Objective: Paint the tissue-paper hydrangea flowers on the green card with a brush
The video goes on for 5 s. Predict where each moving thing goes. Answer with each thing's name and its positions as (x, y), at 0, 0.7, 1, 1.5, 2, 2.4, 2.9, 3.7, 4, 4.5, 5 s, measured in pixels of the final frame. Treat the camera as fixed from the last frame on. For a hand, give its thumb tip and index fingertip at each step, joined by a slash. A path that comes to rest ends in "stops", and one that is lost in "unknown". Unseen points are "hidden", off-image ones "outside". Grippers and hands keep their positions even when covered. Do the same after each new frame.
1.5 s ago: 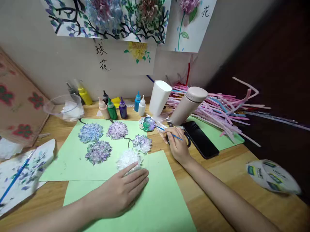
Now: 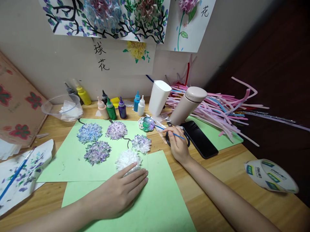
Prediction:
thin blue paintbrush: (170, 132) (170, 133) (180, 137) (178, 141) (176, 139) (177, 139) (178, 139) (181, 152) (179, 150) (178, 134) (168, 132)
right hand: (170, 132)/(163, 133) (170, 133)/(163, 133) (181, 134)/(175, 135) (182, 138)/(179, 143) (181, 135)/(178, 140) (182, 136)/(179, 139) (181, 137)/(178, 141) (181, 151)/(175, 154) (181, 150)/(175, 153) (182, 133)/(175, 135) (170, 133)/(162, 132)

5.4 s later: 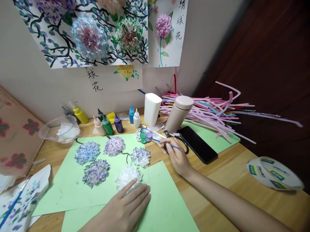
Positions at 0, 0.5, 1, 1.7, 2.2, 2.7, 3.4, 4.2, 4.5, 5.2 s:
thin blue paintbrush: (166, 144) (163, 144) (161, 146) (161, 144) (161, 143) (159, 144) (161, 143) (162, 143) stops
right hand: (168, 144)/(161, 143) (164, 145)/(157, 144) (162, 146)/(155, 145) (163, 144)/(155, 142) (162, 145)/(154, 143) (161, 145)/(154, 142) (162, 144)/(154, 141) (164, 143)/(157, 141) stops

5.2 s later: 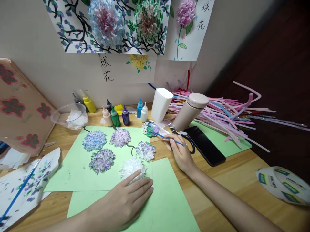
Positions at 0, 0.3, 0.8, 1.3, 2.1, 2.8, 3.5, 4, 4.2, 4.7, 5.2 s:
thin blue paintbrush: (170, 140) (167, 142) (166, 141) (169, 139) (171, 140) (169, 139) (168, 134) (169, 136) (171, 137) (167, 135) (165, 135)
small round paint palette: (150, 130) (150, 130) (150, 130) (150, 130) (150, 130) (150, 130) (150, 130) (150, 130) (150, 130) (141, 133) (143, 132)
right hand: (171, 139)/(163, 137) (168, 142)/(160, 139) (167, 142)/(159, 139) (169, 141)/(162, 137) (175, 140)/(167, 141) (172, 140)/(164, 139) (174, 132)/(166, 134) (173, 134)/(167, 137) (176, 135)/(169, 138) (171, 134)/(165, 138) (167, 136)/(161, 136)

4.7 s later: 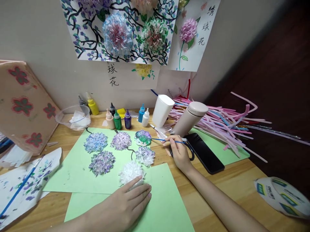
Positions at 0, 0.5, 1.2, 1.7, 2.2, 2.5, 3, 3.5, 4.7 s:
thin blue paintbrush: (168, 140) (166, 141) (182, 163) (182, 167) (181, 165) (181, 164) (183, 167) (182, 163) (178, 152)
left hand: (144, 210)/(155, 197) (143, 210)/(155, 197) (144, 211)/(155, 197) (144, 211)/(154, 197) (144, 211)/(154, 197) (144, 211)/(154, 196) (144, 212)/(154, 197) (145, 212)/(155, 198) (143, 230)/(154, 227)
right hand: (171, 140)/(165, 143) (168, 141)/(162, 142) (190, 159)/(186, 166) (186, 165)/(179, 169) (186, 163)/(180, 168) (186, 162)/(179, 166) (186, 164)/(179, 169) (187, 162)/(179, 166) (184, 155)/(177, 155)

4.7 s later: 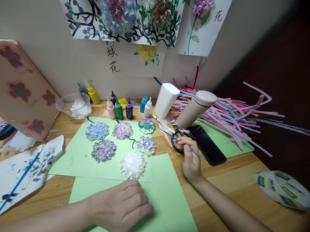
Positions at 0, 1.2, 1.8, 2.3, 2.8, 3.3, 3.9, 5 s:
thin blue paintbrush: (180, 142) (168, 132) (167, 132) stops
left hand: (142, 212)/(153, 209) (130, 182)/(122, 200) (128, 177)/(121, 197) stops
right hand: (186, 145)/(179, 145) (167, 131)/(161, 134) (168, 131)/(161, 134) (170, 130)/(163, 134) (167, 130)/(161, 133) (166, 129)/(159, 132) stops

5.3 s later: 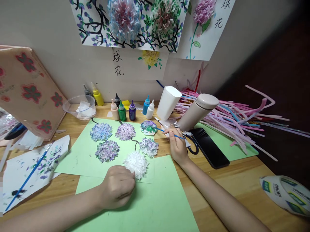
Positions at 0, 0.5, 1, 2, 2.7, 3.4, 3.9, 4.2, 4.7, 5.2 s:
thin blue paintbrush: (170, 133) (166, 134) (171, 135) (182, 157) (185, 161) (184, 162) (185, 160) (184, 159) (183, 144) (171, 134)
right hand: (172, 132)/(163, 134) (167, 133)/(160, 135) (171, 133)/(163, 135) (189, 155)/(179, 160) (191, 160)/(178, 162) (190, 161)/(178, 164) (191, 160)/(178, 163) (191, 159)/(178, 161) (185, 146)/(177, 144) (172, 134)/(165, 133)

